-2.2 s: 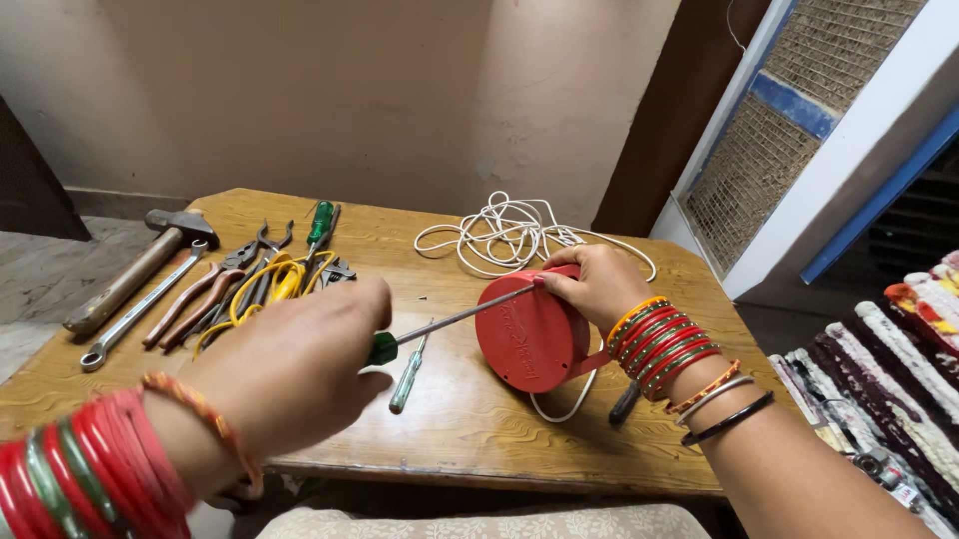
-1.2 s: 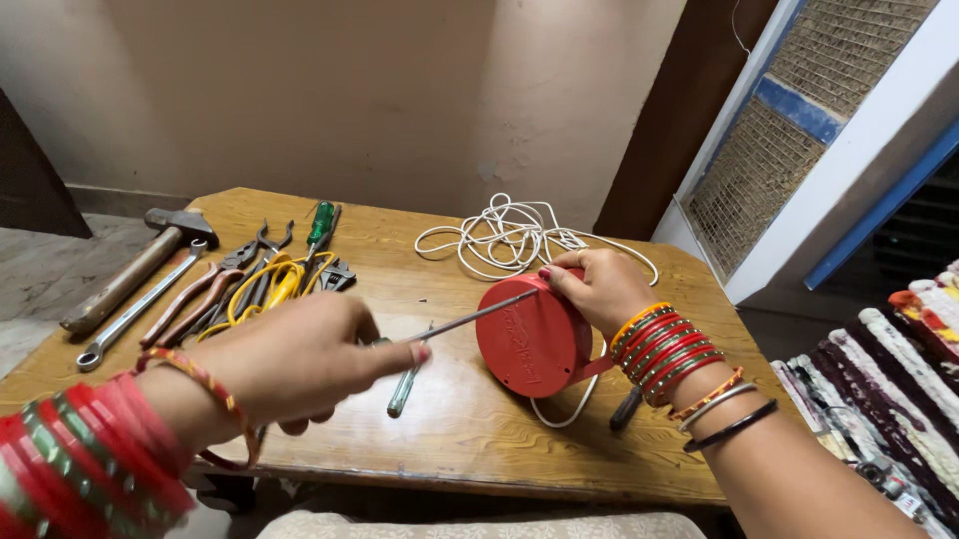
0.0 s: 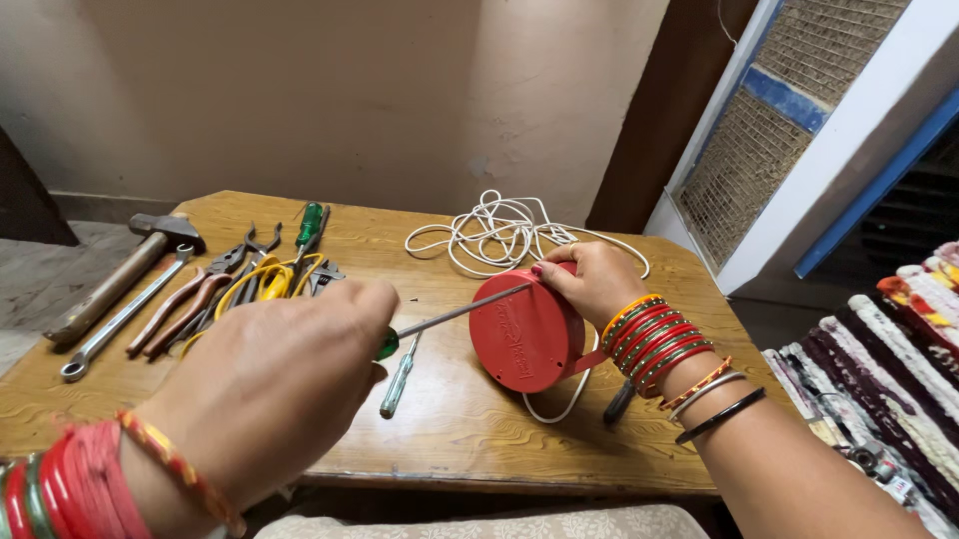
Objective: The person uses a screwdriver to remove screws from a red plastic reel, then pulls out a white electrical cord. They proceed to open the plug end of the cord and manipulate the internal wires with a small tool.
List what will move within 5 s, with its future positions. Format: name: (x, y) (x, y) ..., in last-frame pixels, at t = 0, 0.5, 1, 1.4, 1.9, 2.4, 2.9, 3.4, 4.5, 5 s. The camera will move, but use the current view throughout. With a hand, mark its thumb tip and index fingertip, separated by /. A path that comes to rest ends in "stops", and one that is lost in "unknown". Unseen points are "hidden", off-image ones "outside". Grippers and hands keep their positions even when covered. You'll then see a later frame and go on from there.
red plastic cord reel: (526, 329) (525, 333) (528, 332) (522, 328) (525, 329) (536, 332) (541, 341) stops
long green-handled screwdriver: (408, 332) (401, 326) (408, 327) (388, 328) (402, 355) (332, 345) (336, 354) (345, 331) (446, 369) (453, 353)
left hand: (372, 366)/(354, 337) (404, 333)/(376, 348) (412, 366)/(383, 297) (363, 361)/(324, 358) (397, 341)/(381, 407) (332, 353)/(301, 364) (330, 370)/(312, 373) (339, 349)/(321, 330) (416, 406)/(397, 384) (411, 368)/(390, 378)
right hand: (541, 268)/(546, 266) (544, 273)/(546, 266) (545, 273)/(550, 266) (541, 270)/(544, 265) (543, 275)/(545, 268) (573, 278)/(564, 276) (591, 284)/(579, 287) stops

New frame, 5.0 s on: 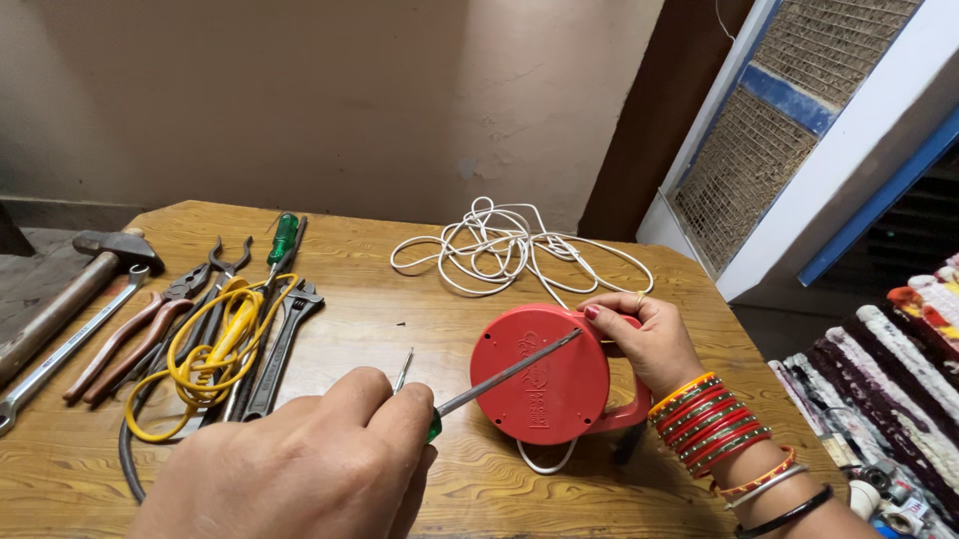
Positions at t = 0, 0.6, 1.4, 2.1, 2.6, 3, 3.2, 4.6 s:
red plastic cord reel: (542, 373) (535, 373) (530, 364) (530, 369) (524, 371) (522, 371) (523, 369) (528, 364)
long green-handled screwdriver: (447, 407) (463, 393) (495, 388) (487, 388) (482, 404) (463, 399) (448, 396) (316, 360)
left hand: (398, 427)/(372, 441) (391, 439)/(375, 440) (427, 454)/(397, 451) (425, 449)/(383, 451) (424, 427)/(409, 410) (397, 475)/(386, 453) (418, 436)/(371, 459) (310, 380)/(293, 378)
right hand: (595, 311)/(583, 310) (580, 311)/(572, 308) (554, 310)/(553, 302) (558, 306)/(554, 300) (555, 310)/(556, 297) (554, 315)/(558, 302) (554, 313)/(556, 302) (569, 311)/(557, 305)

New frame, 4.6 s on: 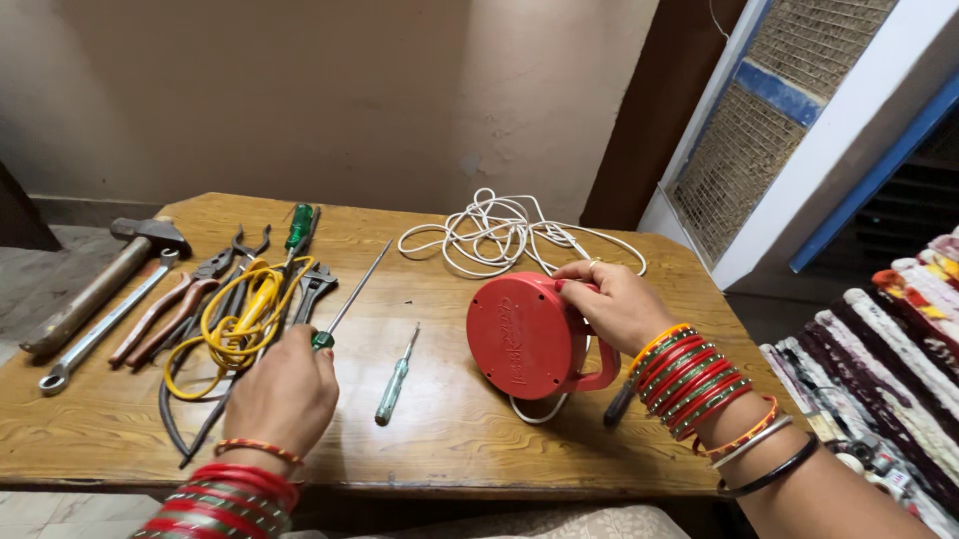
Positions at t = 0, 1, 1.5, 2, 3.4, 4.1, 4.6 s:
red plastic cord reel: (526, 335) (535, 333) (526, 327) (523, 327) (536, 334) (524, 321) (526, 309)
long green-handled screwdriver: (331, 328) (364, 338) stops
left hand: (325, 348)/(309, 347) (572, 363)/(505, 263) (556, 354)/(510, 265) (553, 355)/(511, 268) (548, 390)/(517, 249) (540, 372)/(515, 240) (546, 353)/(525, 227)
right hand: (565, 286)/(553, 281) (531, 284)/(519, 288) (555, 310)/(543, 314) (553, 307)/(536, 319) (554, 297)/(544, 309) (547, 318)/(528, 311) (552, 299)/(530, 296)

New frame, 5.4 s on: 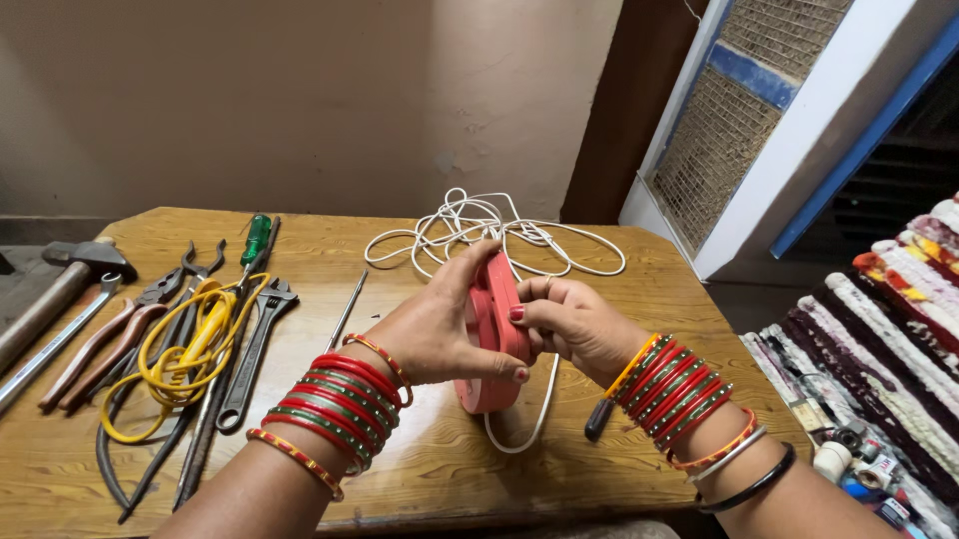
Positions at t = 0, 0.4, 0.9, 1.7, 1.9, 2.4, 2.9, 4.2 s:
red plastic cord reel: (493, 328) (487, 324) (486, 326) (491, 322) (494, 328) (487, 343) (461, 327) (407, 271)
white electrical cord: (475, 232) (475, 232) (475, 232) (475, 232) (475, 232) (475, 232) (475, 232) (524, 228)
left hand: (516, 376)/(493, 241) (513, 362)/(495, 241) (510, 368)/(498, 244) (517, 362)/(498, 240) (534, 367)/(492, 229) (464, 349)/(436, 246) (434, 313)/(422, 289) (370, 241)/(375, 271)
right hand: (525, 309)/(508, 303) (513, 311)/(500, 310) (519, 314)/(500, 307) (531, 308)/(511, 306) (514, 300)/(509, 306) (517, 327)/(502, 315) (549, 269)/(539, 273) (469, 284)/(480, 225)

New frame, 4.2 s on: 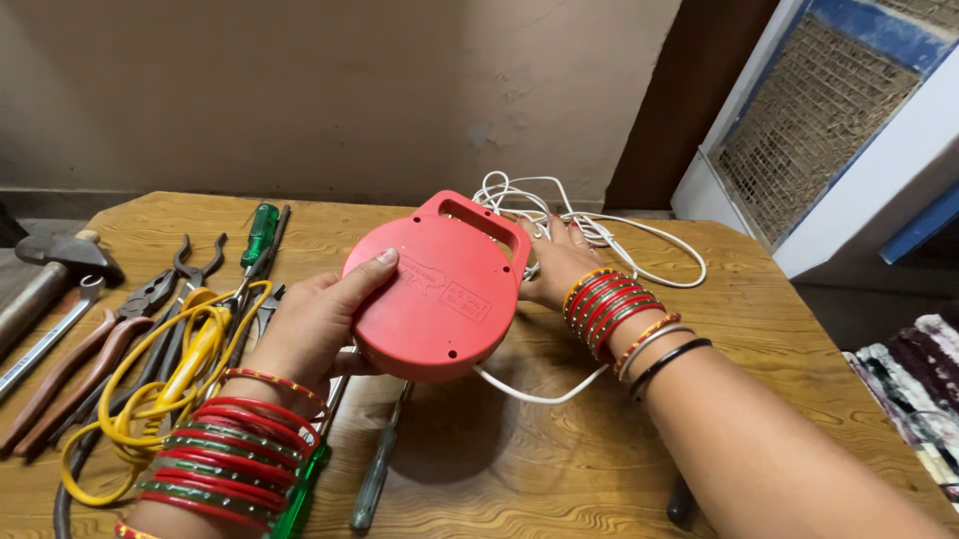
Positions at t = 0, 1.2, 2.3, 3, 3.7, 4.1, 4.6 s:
red plastic cord reel: (433, 290) (429, 296) (412, 220) (449, 337) (428, 290) (426, 304) (430, 305)
white electrical cord: (577, 228) (589, 267) (621, 97) (439, 196) (365, 217) (365, 225) (386, 226)
left hand: (386, 256)/(395, 288) (372, 259)/(385, 293) (328, 173)/(349, 211) (407, 226)/(451, 248) (344, 225)/(364, 232) (348, 235)/(365, 241) (364, 240)/(384, 246)
right hand: (509, 294)/(522, 221) (554, 308)/(561, 280) (671, 102)/(687, 87) (480, 281)/(461, 243) (606, 268)/(621, 229) (532, 412)/(543, 290) (540, 375)/(558, 351)

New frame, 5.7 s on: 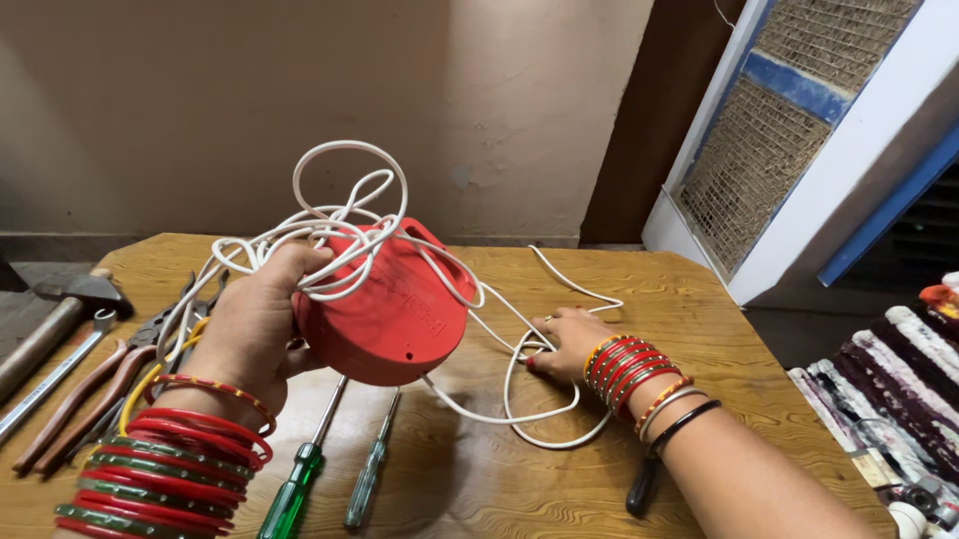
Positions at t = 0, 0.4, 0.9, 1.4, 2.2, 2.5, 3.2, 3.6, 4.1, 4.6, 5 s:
red plastic cord reel: (385, 305) (407, 330) (411, 378) (333, 353) (114, 330) (151, 361) (117, 407) outside outside outside outside
white electrical cord: (345, 244) (368, 248) (395, 255) (509, 263) (548, 322) (532, 320) (556, 340) stops
left hand: (313, 255)/(337, 256) (336, 273)/(360, 277) (388, 299)/(416, 293) (328, 328)/(324, 210) outside/(29, 244) (37, 299)/(79, 290) outside/(50, 360) outside outside outside outside
right hand: (523, 366)/(531, 321) (491, 308)/(477, 270) (485, 314)/(476, 294) (549, 258)/(544, 258) (589, 346)/(621, 299) (504, 345)/(528, 289) (452, 429)/(457, 385) (378, 449)/(397, 378) (330, 489)/(350, 405) (332, 495)/(357, 416) (331, 496)/(357, 416)

